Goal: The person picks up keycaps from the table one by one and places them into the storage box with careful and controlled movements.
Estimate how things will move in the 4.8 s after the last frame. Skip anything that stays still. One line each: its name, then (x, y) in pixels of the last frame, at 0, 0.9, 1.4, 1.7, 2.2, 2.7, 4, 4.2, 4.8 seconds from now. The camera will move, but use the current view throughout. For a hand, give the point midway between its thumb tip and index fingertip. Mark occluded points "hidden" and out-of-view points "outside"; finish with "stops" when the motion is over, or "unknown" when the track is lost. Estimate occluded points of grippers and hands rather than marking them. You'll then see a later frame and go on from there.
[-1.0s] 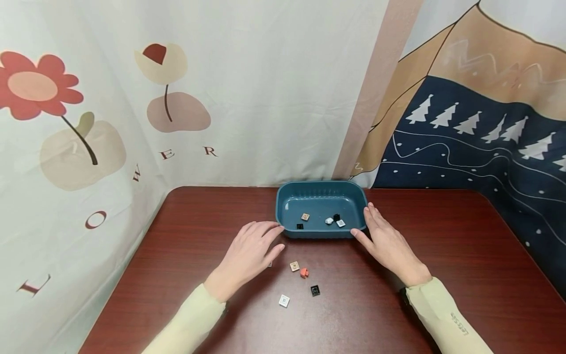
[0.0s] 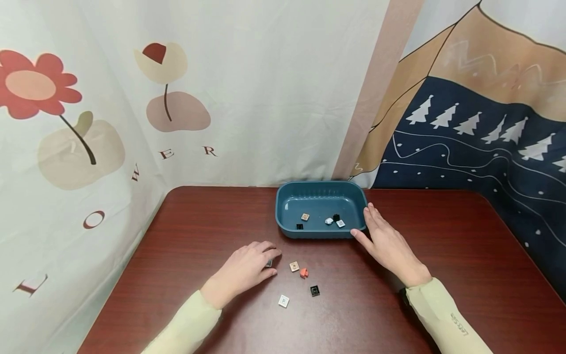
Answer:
gray keycap: (269, 264) hidden hidden hidden hidden (290, 224) hidden hidden hidden
left hand: (270, 263) (263, 265) (262, 266) (267, 260) (276, 242) (285, 226) (295, 212) stops

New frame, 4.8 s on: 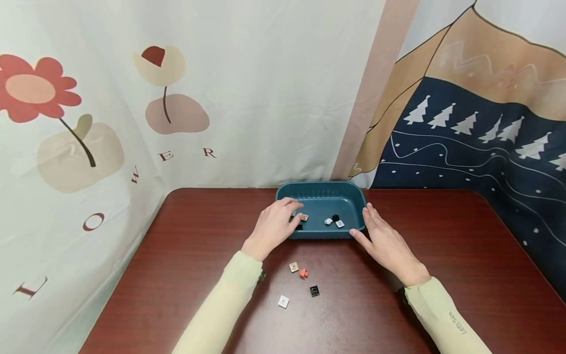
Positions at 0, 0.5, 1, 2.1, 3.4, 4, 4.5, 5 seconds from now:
white keycap: (283, 301) (283, 301) (283, 301) (283, 301) (284, 295) (285, 293) (288, 278) (295, 259)
left hand: (295, 212) (284, 217) (281, 228) (288, 284) (278, 308) (276, 305) (275, 286) (287, 272)

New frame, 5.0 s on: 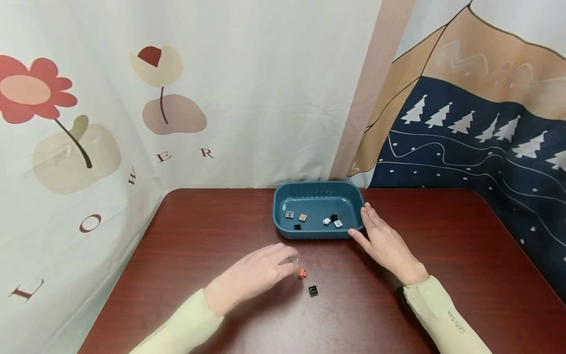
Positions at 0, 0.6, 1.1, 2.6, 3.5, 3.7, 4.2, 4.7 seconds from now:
white keycap: (293, 260) hidden hidden hidden hidden (287, 225) stops
left hand: (285, 273) (290, 239) (290, 225) (291, 219) (293, 230) (293, 240) (293, 266) (296, 273)

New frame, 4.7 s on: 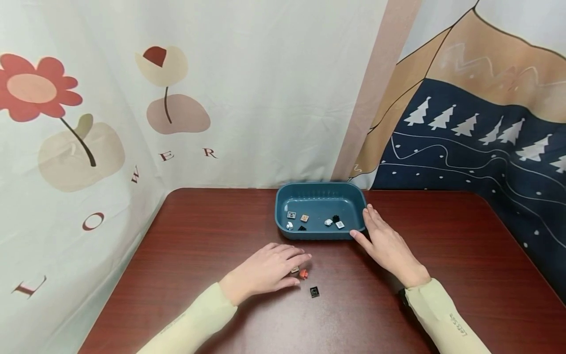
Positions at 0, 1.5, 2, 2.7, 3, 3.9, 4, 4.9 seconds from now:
left hand: (297, 273) (285, 274) (295, 271) (298, 237) (299, 227) (295, 217) (294, 217) (302, 219)

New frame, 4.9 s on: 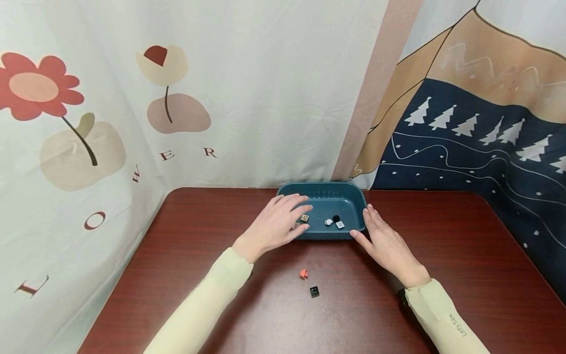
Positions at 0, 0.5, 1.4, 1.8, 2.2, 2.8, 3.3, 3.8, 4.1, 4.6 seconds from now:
left hand: (302, 218) (301, 231) (303, 264) (307, 276) (306, 278) (298, 279) (295, 280) (291, 271) (293, 263) (294, 245)

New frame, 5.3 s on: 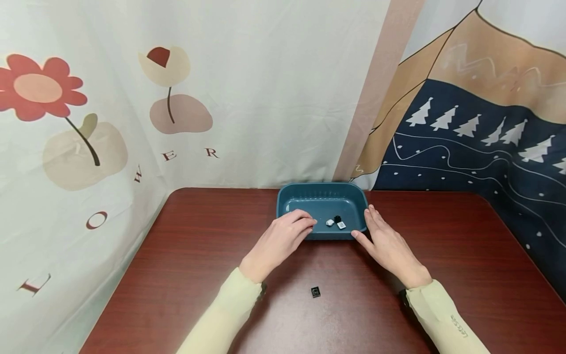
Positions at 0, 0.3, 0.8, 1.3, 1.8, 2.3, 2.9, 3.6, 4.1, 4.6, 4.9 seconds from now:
left hand: (308, 229) (312, 222) (312, 220) (314, 220) (315, 219) (299, 210) (285, 212) unknown

